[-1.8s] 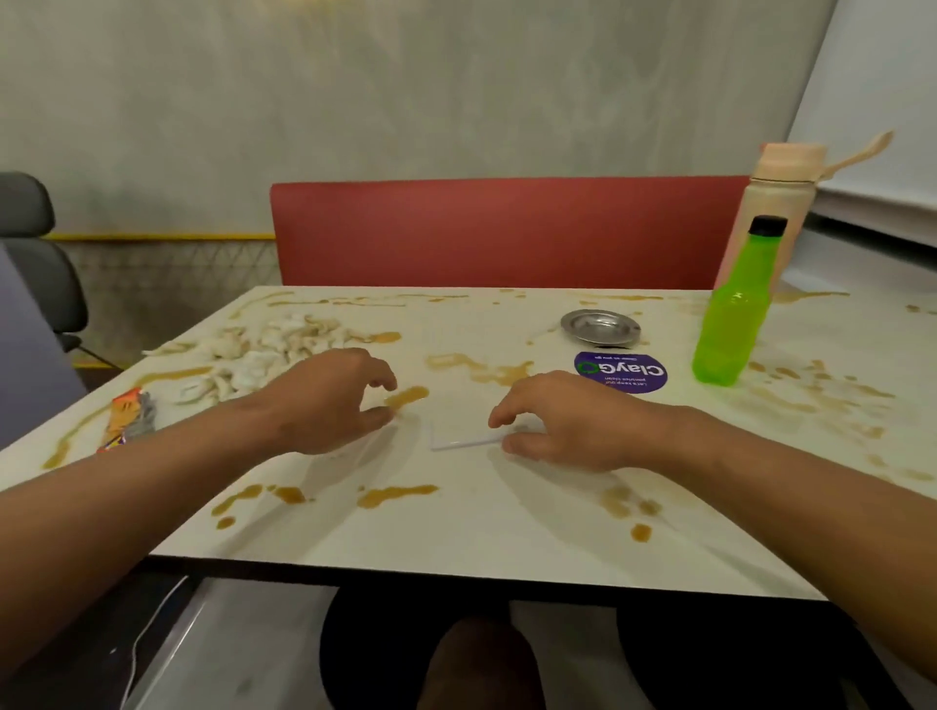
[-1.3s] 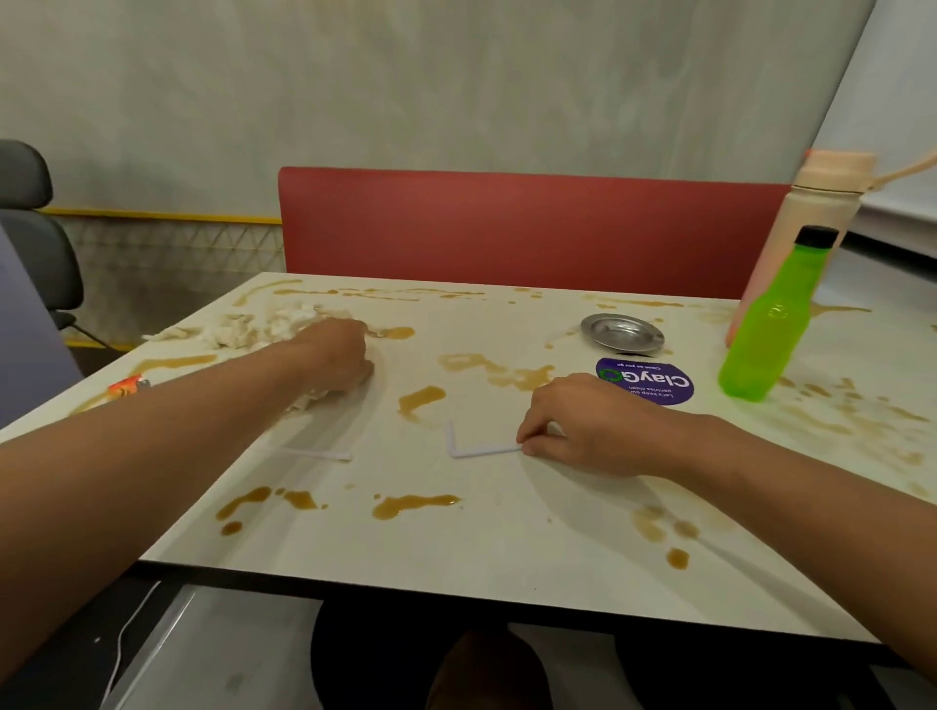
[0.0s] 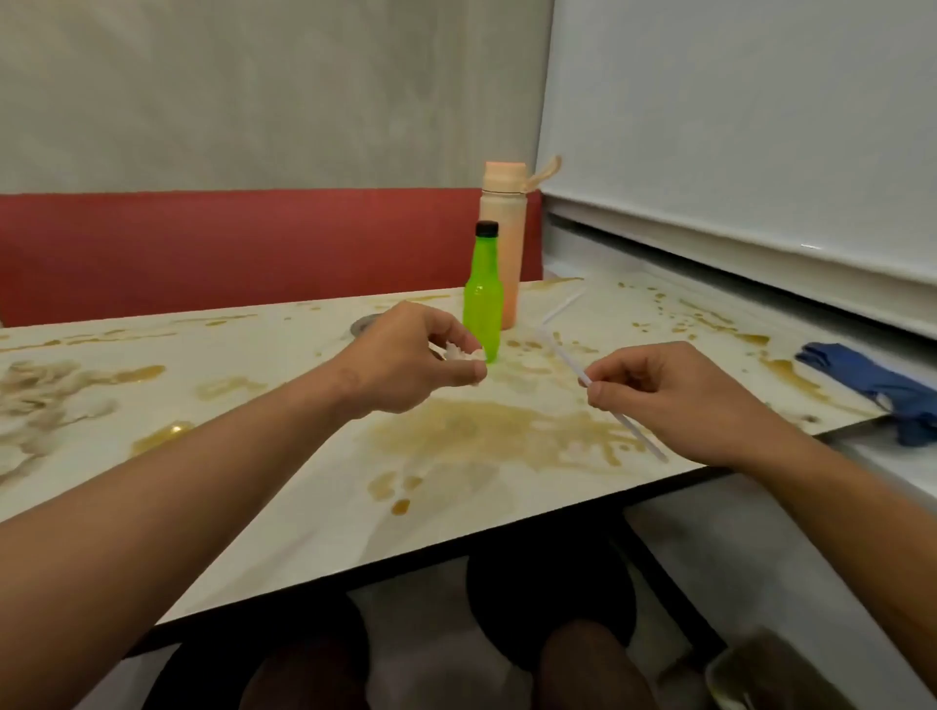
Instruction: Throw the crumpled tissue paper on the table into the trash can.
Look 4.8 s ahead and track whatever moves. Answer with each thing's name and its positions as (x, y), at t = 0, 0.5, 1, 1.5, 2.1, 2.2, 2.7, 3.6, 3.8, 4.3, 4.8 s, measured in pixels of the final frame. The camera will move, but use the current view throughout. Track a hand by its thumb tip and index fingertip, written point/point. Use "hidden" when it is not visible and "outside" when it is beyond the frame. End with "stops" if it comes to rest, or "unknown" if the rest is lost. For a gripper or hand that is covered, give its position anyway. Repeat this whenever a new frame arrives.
white bendy straw: (583, 378) (926, 497) (905, 636) hidden hidden hidden hidden hidden hidden hidden hidden
small crumpled tissue: (464, 354) (836, 483) (856, 628) hidden hidden hidden hidden hidden hidden hidden hidden
white bendy straw: hidden hidden hidden hidden hidden hidden hidden (358, 371) (358, 371) (358, 371) (377, 364)
left hand: (494, 363)/(478, 357) (873, 504)/(860, 496) (880, 650)/(867, 635) (834, 624)/(819, 589) (676, 487)/(672, 460) (604, 461)/(599, 436) (338, 380)/(342, 372) (191, 309)/(206, 310) (248, 301)/(260, 303) (331, 323)/(337, 316) (331, 334)/(335, 343)
right hand: (586, 388)/(578, 391) (932, 521)/(918, 517) (897, 650)/(904, 650) (893, 639)/(886, 628) (746, 463)/(721, 444) (682, 438)/(659, 421) (395, 358)/(386, 355) (300, 307)/(307, 314) (330, 306)/(331, 312) (367, 322)/(369, 326) (384, 337)/(391, 340)

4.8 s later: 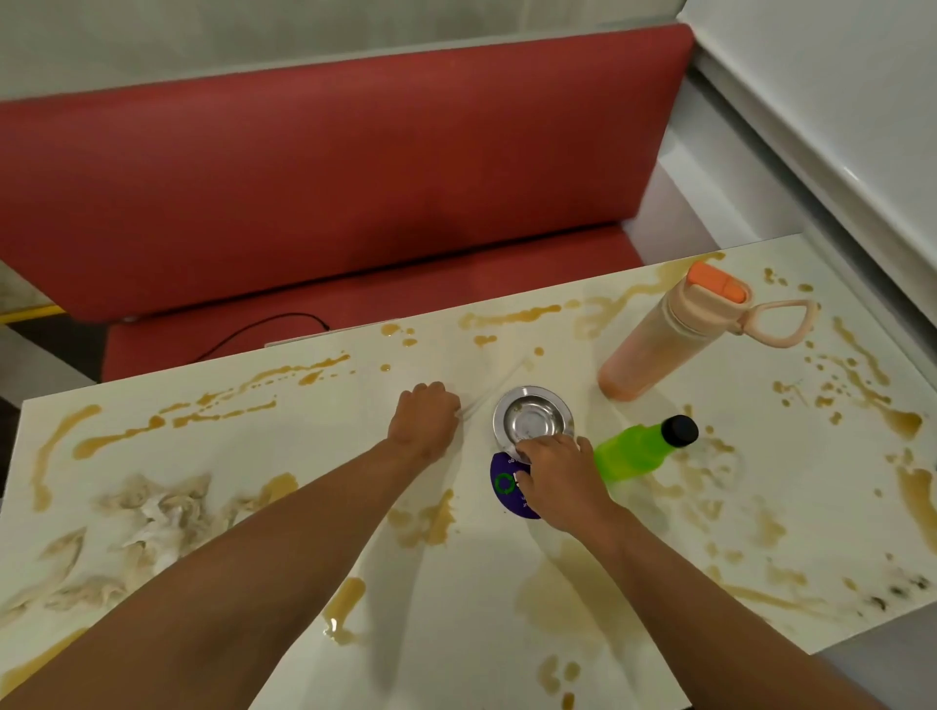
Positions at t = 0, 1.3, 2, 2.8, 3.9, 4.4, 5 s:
white bendy straw: (480, 400) (429, 526) (713, 581) (926, 671) hidden hidden hidden
white bendy straw: hidden (449, 545) (882, 693) outside (915, 692) (868, 647) hidden
left hand: (446, 414)/(448, 415) (407, 585)/(410, 609) (762, 649)/(765, 658) outside (887, 700)/(880, 673) outside/(873, 707) outside
right hand: (519, 466)/(523, 458) (437, 546)/(431, 548) (884, 691)/(854, 695) outside (919, 687)/(914, 696) (887, 658)/(879, 662) (908, 694)/(901, 676)

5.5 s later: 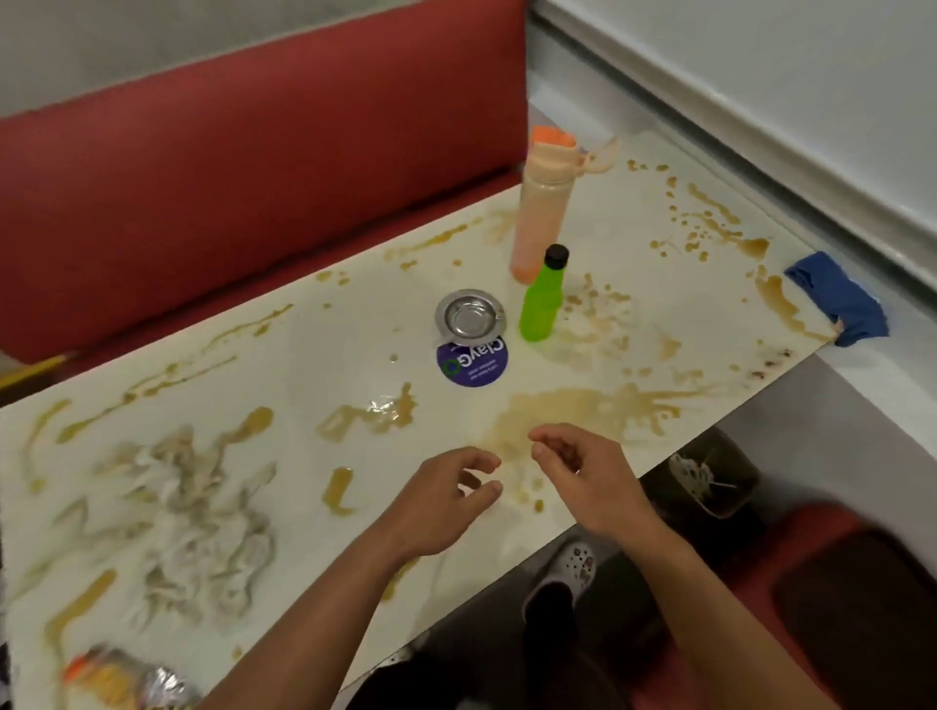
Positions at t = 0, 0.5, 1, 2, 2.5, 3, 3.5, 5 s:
white bendy straw: hidden hidden hidden (331, 593) (380, 542) (580, 428) (853, 391) hidden
crumpled white tissue: hidden hidden (239, 555) (247, 555) (255, 501) (491, 401) (820, 371) (784, 440)
left hand: (500, 479)/(501, 461) (253, 577)/(257, 546) (216, 542)/(238, 528) (235, 552)/(249, 544) (253, 494)/(252, 492) (493, 405)/(495, 389) (816, 376)/(833, 364) (778, 448)/(781, 435)
right hand: (537, 447)/(526, 439) (310, 524)/(307, 507) (279, 570)/(275, 556) (367, 582)/(375, 584) (387, 564)/(384, 553) (583, 455)/(578, 453) (840, 423)/(840, 412) (816, 464)/(812, 457)

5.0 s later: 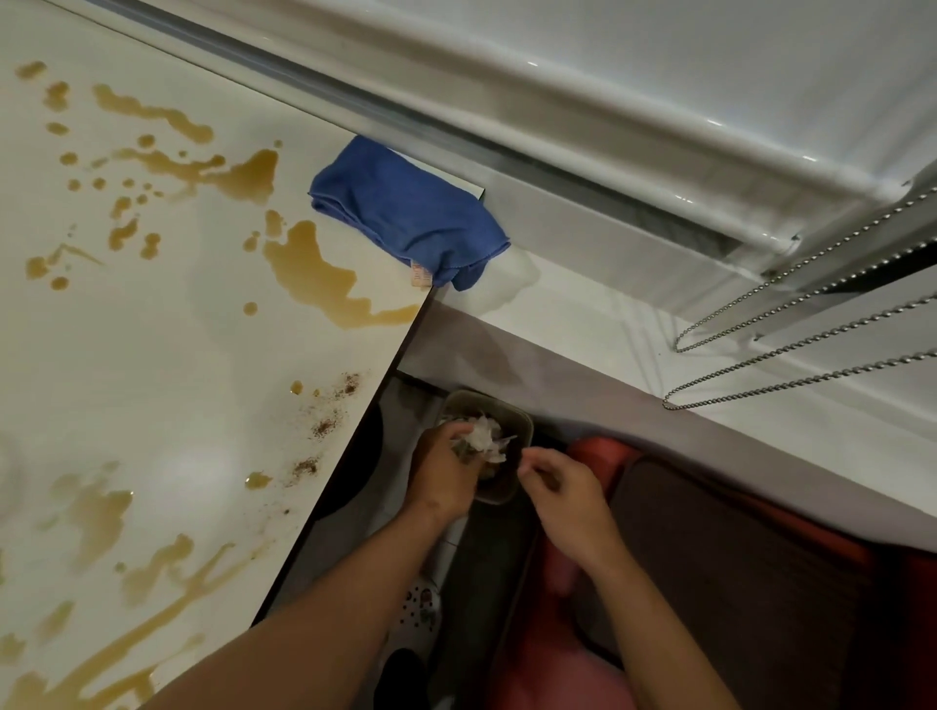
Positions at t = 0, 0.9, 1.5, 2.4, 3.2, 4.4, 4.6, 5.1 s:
long crumpled tissue: hidden hidden hidden outside hidden hidden hidden (249, 686)
small twisted tissue: hidden hidden hidden outside hidden hidden hidden (514, 561)
left hand: (481, 456)/(478, 432) outside unknown

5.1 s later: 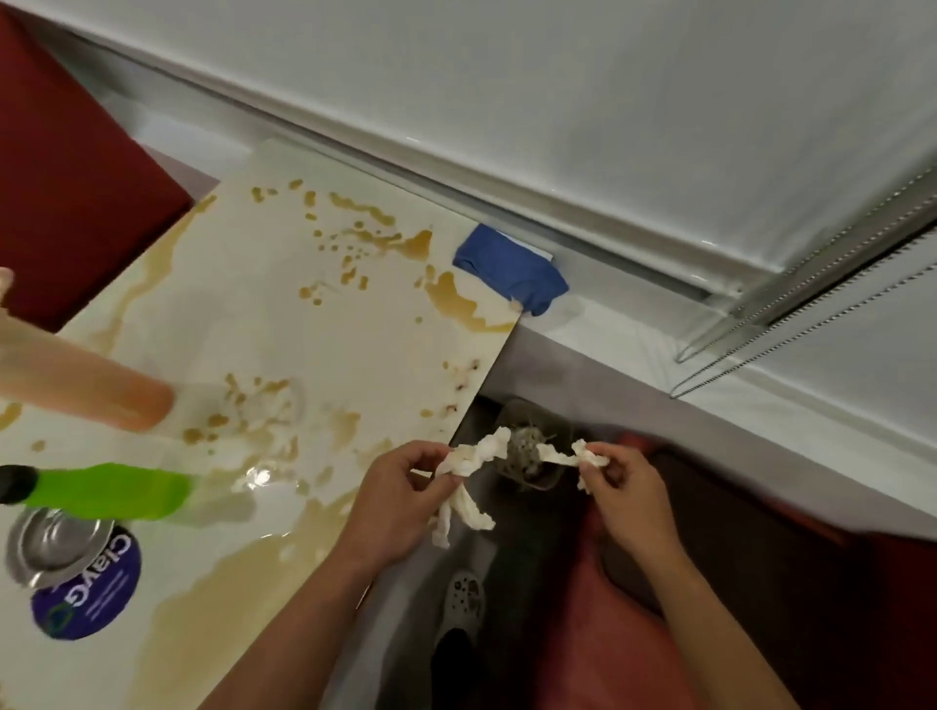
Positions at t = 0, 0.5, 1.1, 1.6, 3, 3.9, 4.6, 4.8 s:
long crumpled tissue: (464, 468) (529, 469) (560, 423) hidden hidden hidden hidden hidden
left hand: (455, 474)/(460, 461) (523, 474)/(526, 466) (549, 434)/(554, 419) (549, 434)/(549, 408) outside outside outside outside
right hand: (580, 463)/(583, 448) (571, 446)/(573, 446) (592, 452)/(590, 442) (591, 426)/(588, 408) outside outside outside outside

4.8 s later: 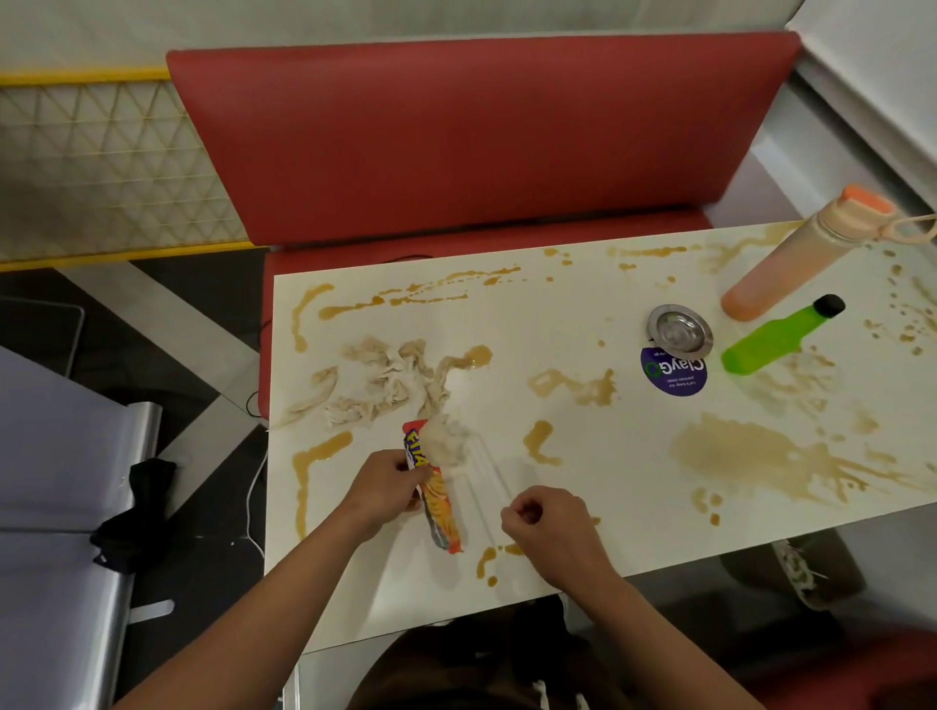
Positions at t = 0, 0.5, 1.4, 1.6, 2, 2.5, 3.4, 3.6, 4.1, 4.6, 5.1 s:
red and orange snack wrapper: (432, 486) (431, 474) (368, 476) (357, 477) (348, 474) (358, 461) (385, 471) (408, 461) (583, 440) outside outside
white plastic straw: (490, 471) (433, 495) (422, 484) (409, 484) (397, 481) (406, 474) (428, 486) (454, 482) (628, 470) outside outside
curled crumpled tissue: hidden hidden hidden (431, 438) (455, 447) (498, 436) (477, 480) (500, 474) (687, 461) outside outside
left hand: (426, 471)/(429, 480) (388, 422)/(425, 454) (367, 446)/(356, 474) (355, 447)/(344, 476) (347, 442)/(333, 473) (360, 433)/(353, 449) (393, 444)/(383, 460) (416, 433)/(403, 450) (584, 412)/(568, 429) (934, 492)/(929, 498) outside
right hand: (508, 515)/(512, 528) (452, 536)/(459, 547) (435, 457)/(441, 438) (433, 449)/(428, 421) (460, 454)/(467, 458) (496, 427)/(498, 432) (492, 488)/(489, 488) (513, 472)/(509, 467) (702, 467)/(703, 461) outside outside

